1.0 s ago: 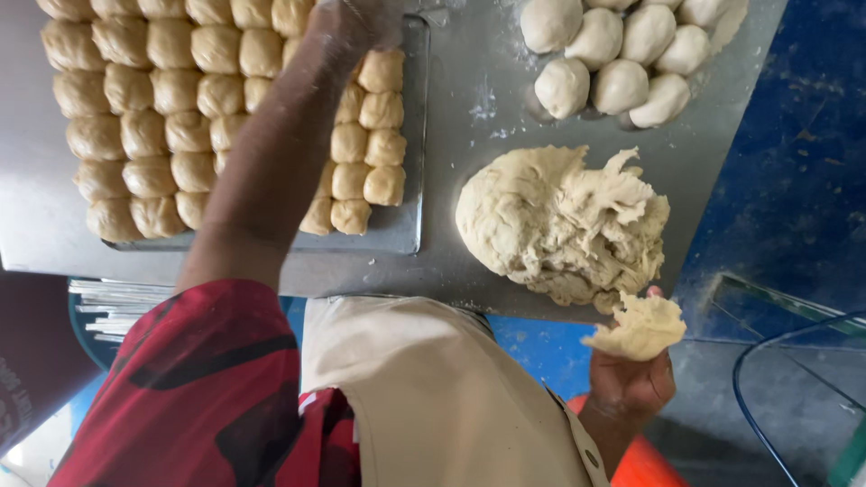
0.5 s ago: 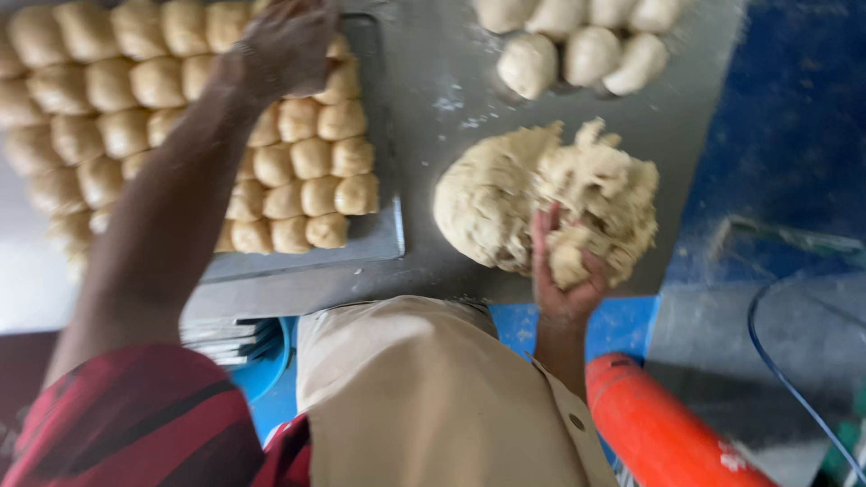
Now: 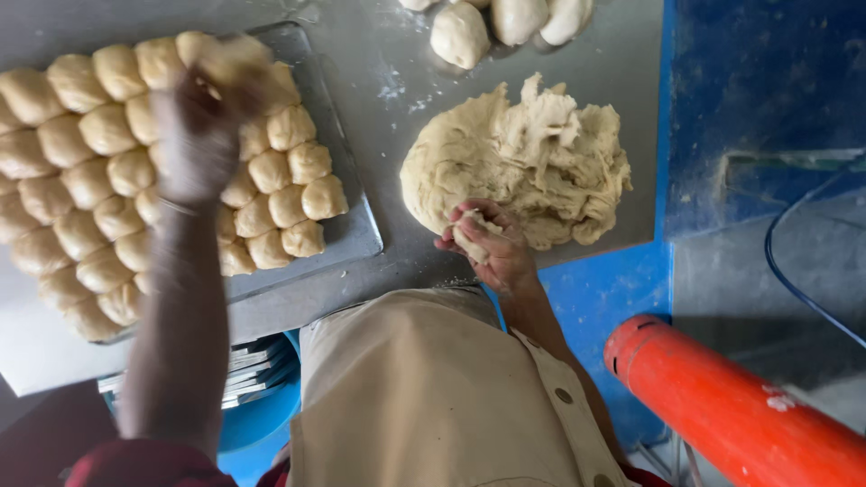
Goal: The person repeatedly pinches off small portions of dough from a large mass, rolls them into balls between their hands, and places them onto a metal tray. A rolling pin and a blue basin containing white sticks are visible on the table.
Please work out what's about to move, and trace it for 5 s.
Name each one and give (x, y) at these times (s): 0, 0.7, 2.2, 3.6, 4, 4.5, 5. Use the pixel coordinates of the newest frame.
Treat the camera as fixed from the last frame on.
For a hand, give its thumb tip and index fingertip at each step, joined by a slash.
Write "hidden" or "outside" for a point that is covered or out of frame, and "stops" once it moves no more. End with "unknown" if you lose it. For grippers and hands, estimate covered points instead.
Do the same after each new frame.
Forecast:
glossy dough ball: (235, 65) (408, 256) (519, 115) (455, 265) (464, 179) (522, 143) (500, 268)
torn piece of dough: (474, 234) (464, 286) hidden hidden hidden hidden hidden
left hand: (250, 84)/(249, 60) (404, 254)/(415, 239) (514, 125)/(518, 101) (467, 295)/(481, 256) (464, 198)/(465, 156) (520, 165)/(518, 124) (492, 279)/(503, 226)
right hand: (469, 219)/(465, 206) (430, 280)/(442, 268) (518, 164)/(521, 154) (479, 283)/(479, 246) (513, 203)/(529, 170) (650, 364)/(636, 340) (526, 307)/(523, 237)

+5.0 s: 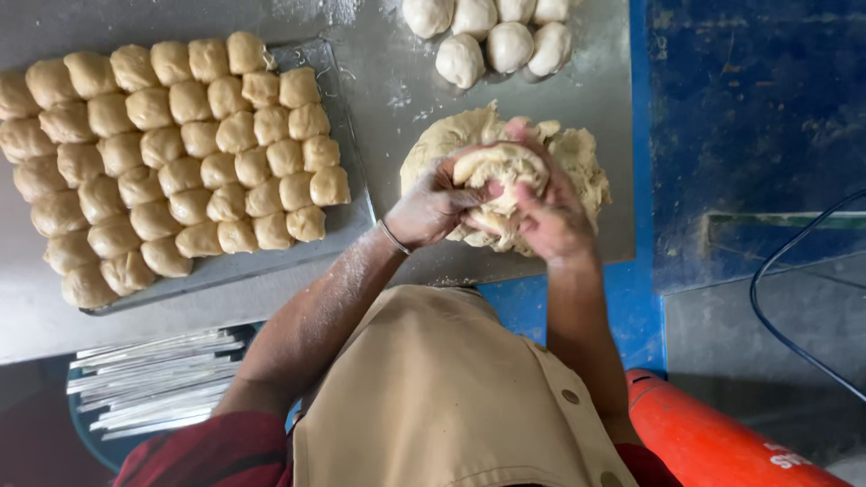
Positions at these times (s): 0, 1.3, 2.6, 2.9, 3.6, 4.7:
glossy dough ball: (498, 176) (451, 198) (450, 174) (473, 169) hidden hidden
left hand: (491, 191)/(500, 152) (476, 197)/(473, 166) (453, 132)/(466, 90) (472, 152)/(473, 101) (412, 102)/(395, 22) (520, 160)/(529, 111)
right hand: (521, 197)/(516, 138) (485, 207)/(483, 188) (463, 215)/(491, 166) (462, 210)/(491, 169) unknown

